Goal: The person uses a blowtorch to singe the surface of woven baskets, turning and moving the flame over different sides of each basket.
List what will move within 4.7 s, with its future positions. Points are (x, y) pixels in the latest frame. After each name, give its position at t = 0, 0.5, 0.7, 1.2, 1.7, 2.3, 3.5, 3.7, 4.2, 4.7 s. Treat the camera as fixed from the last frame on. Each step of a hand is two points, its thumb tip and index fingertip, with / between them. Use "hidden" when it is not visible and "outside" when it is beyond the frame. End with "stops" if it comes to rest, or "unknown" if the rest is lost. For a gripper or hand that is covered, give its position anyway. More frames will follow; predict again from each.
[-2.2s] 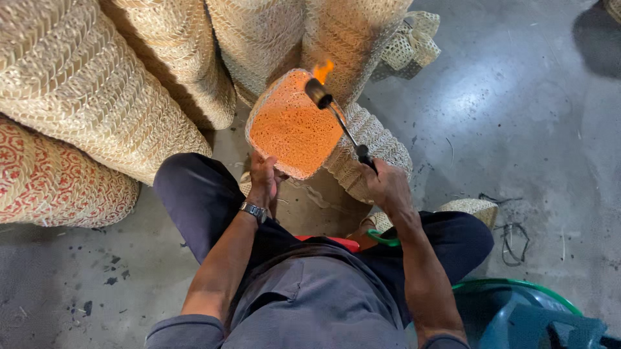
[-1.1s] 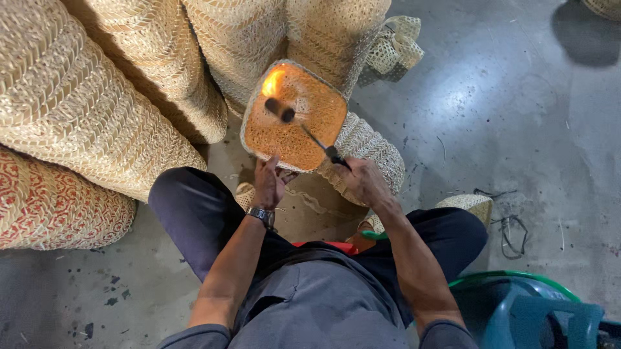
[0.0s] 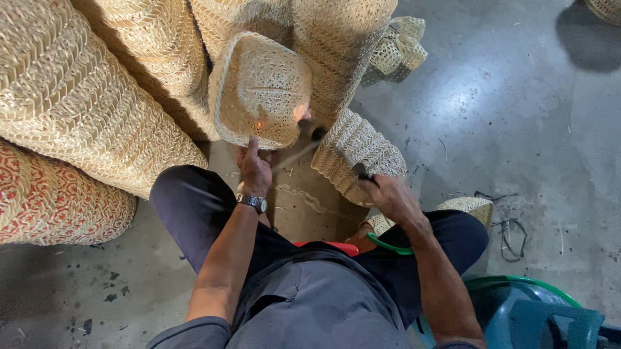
gas blowtorch with green hose: (340, 153) (358, 136) (357, 140) (332, 138) (417, 140) (419, 142) (376, 134) (390, 135) (384, 144) (383, 143)
woven basket with white loop: (260, 92) (264, 97) (268, 101) (295, 114) (287, 141) (297, 129) (263, 125) (256, 120) (247, 97) (254, 98)
left hand: (253, 137)/(249, 130) (247, 135)/(238, 123) (246, 133)/(243, 127) (259, 127)/(257, 125) (275, 112)/(285, 102) (285, 129)/(283, 116) (210, 105)/(215, 112) (198, 105)/(204, 106) (194, 106)/(211, 97) (197, 106)/(213, 96)
right hand: (362, 183)/(366, 191) (375, 169)/(384, 180) (373, 170)/(382, 181) (355, 171)/(360, 178) (429, 182)/(425, 198) (430, 183)/(426, 202) (419, 165)/(424, 186) (424, 166)/(428, 188) (420, 175)/(422, 193) (415, 175)/(418, 196)

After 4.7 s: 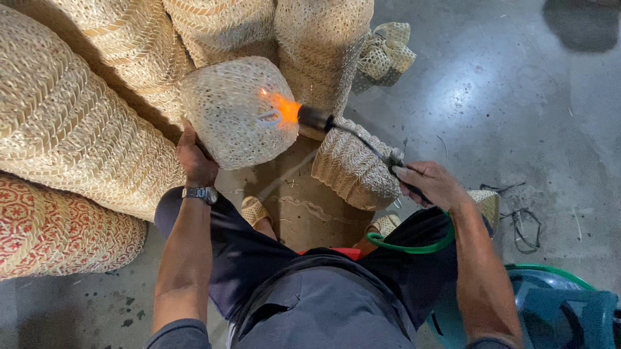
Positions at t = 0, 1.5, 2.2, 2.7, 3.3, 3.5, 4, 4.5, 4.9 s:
gas blowtorch with green hose: (365, 142) (343, 152) (346, 142) (351, 150) (363, 153) (369, 137) (337, 153) (456, 88) (463, 78)
woven basket with white loop: (239, 112) (242, 123) (235, 110) (229, 107) (232, 113) (237, 113) (256, 114) (277, 60) outside
left hand: (184, 126)/(199, 116) (213, 148)/(223, 135) (196, 141)/(206, 127) (186, 136)/(203, 121) (167, 109)/(186, 101) (173, 109)/(190, 109) (215, 112)/(221, 127) (219, 81)/(240, 69) (277, 8)/(287, 10)
right hand: (398, 170)/(404, 190) (369, 180)/(374, 190) (373, 173)/(382, 188) (386, 178)/(396, 196) (402, 175)/(411, 194) (403, 170)/(408, 189) (379, 173)/(393, 190) (454, 127)/(446, 146) (452, 113)/(442, 126)

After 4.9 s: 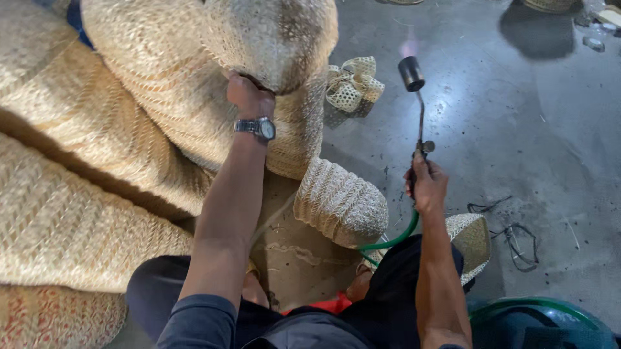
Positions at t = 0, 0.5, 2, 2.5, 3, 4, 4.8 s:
gas blowtorch with green hose: (421, 118) (410, 114) (412, 116) (401, 156) (404, 175) (393, 176) (373, 145)
woven basket with white loop: hidden hidden hidden (325, 204) (335, 209) (325, 218) (314, 220)
stack of nested woven baskets: (341, 202) (341, 202) (350, 204) (362, 206) (371, 211) hidden hidden
left hand: (231, 69)/(242, 70) (244, 72)/(246, 71) (317, 195)/(304, 185) (352, 202)/(349, 212) (367, 207)/(360, 216) (316, 276)/(314, 274) (292, 256)/(293, 248)
right hand: (417, 154)/(410, 167) (408, 148)/(402, 165) (406, 149)/(403, 163) (387, 192)/(402, 197) (377, 209)/(403, 214) (368, 224)/(379, 225) (331, 231)/(338, 225)

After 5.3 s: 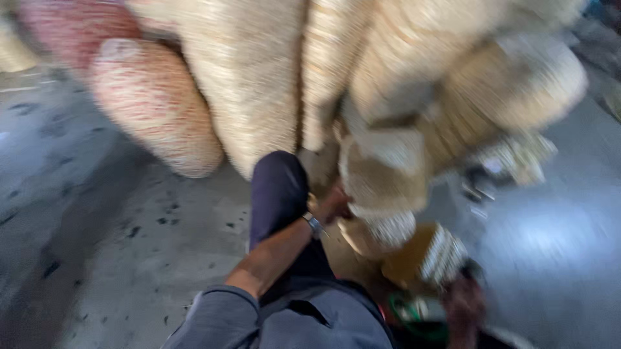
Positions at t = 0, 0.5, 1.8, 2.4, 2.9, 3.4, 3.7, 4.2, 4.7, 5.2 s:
gas blowtorch with green hose: (473, 242) (402, 216) (445, 208) (395, 193) (441, 210) (431, 206) (499, 210) (544, 238) (535, 235) (444, 219)
woven basket with white loop: (383, 173) (388, 172) (382, 175) (386, 175) (378, 160) (378, 176) (411, 207) (433, 278) (433, 281) (400, 190)
left hand: (356, 198)/(356, 179) (357, 205)/(359, 193) (353, 208)/(353, 189) (356, 204)/(354, 192) (353, 198)/(349, 182) (357, 212)/(359, 207) (377, 243)/(382, 231) (377, 229)/(377, 219) (386, 253)/(391, 249) (365, 204)/(367, 206)
right hand: (433, 278)/(436, 269) (410, 252)/(414, 255) (445, 246)/(446, 258) (404, 230)/(404, 240) (443, 255)/(442, 266) (428, 251)/(433, 251) (444, 238)/(461, 254) (506, 278)/(514, 285) (501, 276)/(507, 283) (455, 273)/(459, 273)

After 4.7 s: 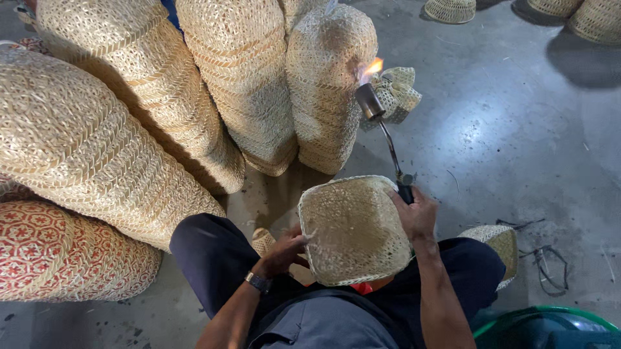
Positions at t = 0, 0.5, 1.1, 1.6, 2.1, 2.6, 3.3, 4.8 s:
gas blowtorch with green hose: (390, 145) (329, 178) (306, 197) (304, 192) (310, 182) (321, 178) (337, 183) (342, 185)
woven basket with white loop: (355, 230) (299, 176) (270, 150) (265, 150) (248, 146) (246, 142) (253, 142) (292, 170)
left hand: (310, 236)/(316, 228) (279, 207)/(283, 207) (260, 195)/(251, 184) (258, 196)/(250, 187) (248, 196)/(238, 187) (246, 189)/(234, 180) (238, 180)/(235, 173) (253, 168)/(248, 172)
right hand: (390, 191)/(400, 192) (361, 213)/(367, 210) (334, 219)/(342, 217) (329, 216)/(331, 216) (340, 213)/(342, 214) (342, 216)/(347, 219) (361, 211)/(371, 220) (359, 210)/(370, 218)

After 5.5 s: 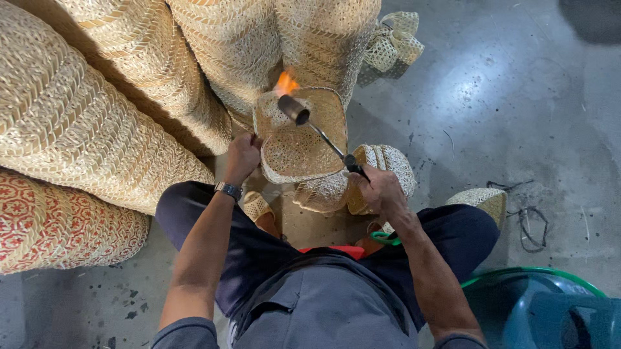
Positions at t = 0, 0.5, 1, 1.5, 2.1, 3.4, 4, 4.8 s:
gas blowtorch with green hose: (326, 140) (318, 162) (382, 122) (400, 123) (405, 108) (366, 116) (368, 124) (369, 133)
woven basket with white loop: (301, 134) (296, 131) (332, 188) (348, 200) (278, 161) (242, 120) (236, 115) (221, 95)
left hand: (261, 137)/(256, 143) (263, 150)/(259, 157) (288, 187)/(284, 190) (323, 213)/(316, 182) (288, 189)/(291, 189) (172, 107)/(186, 127) (165, 107)/(183, 119) (169, 117)/(190, 103)
right hand: (353, 173)/(360, 174) (343, 187)/(350, 186) (376, 171)/(397, 169) (397, 173)/(412, 181) (412, 152)/(420, 173) (405, 150)/(418, 170) (419, 159)/(420, 172) (408, 165)/(421, 182)

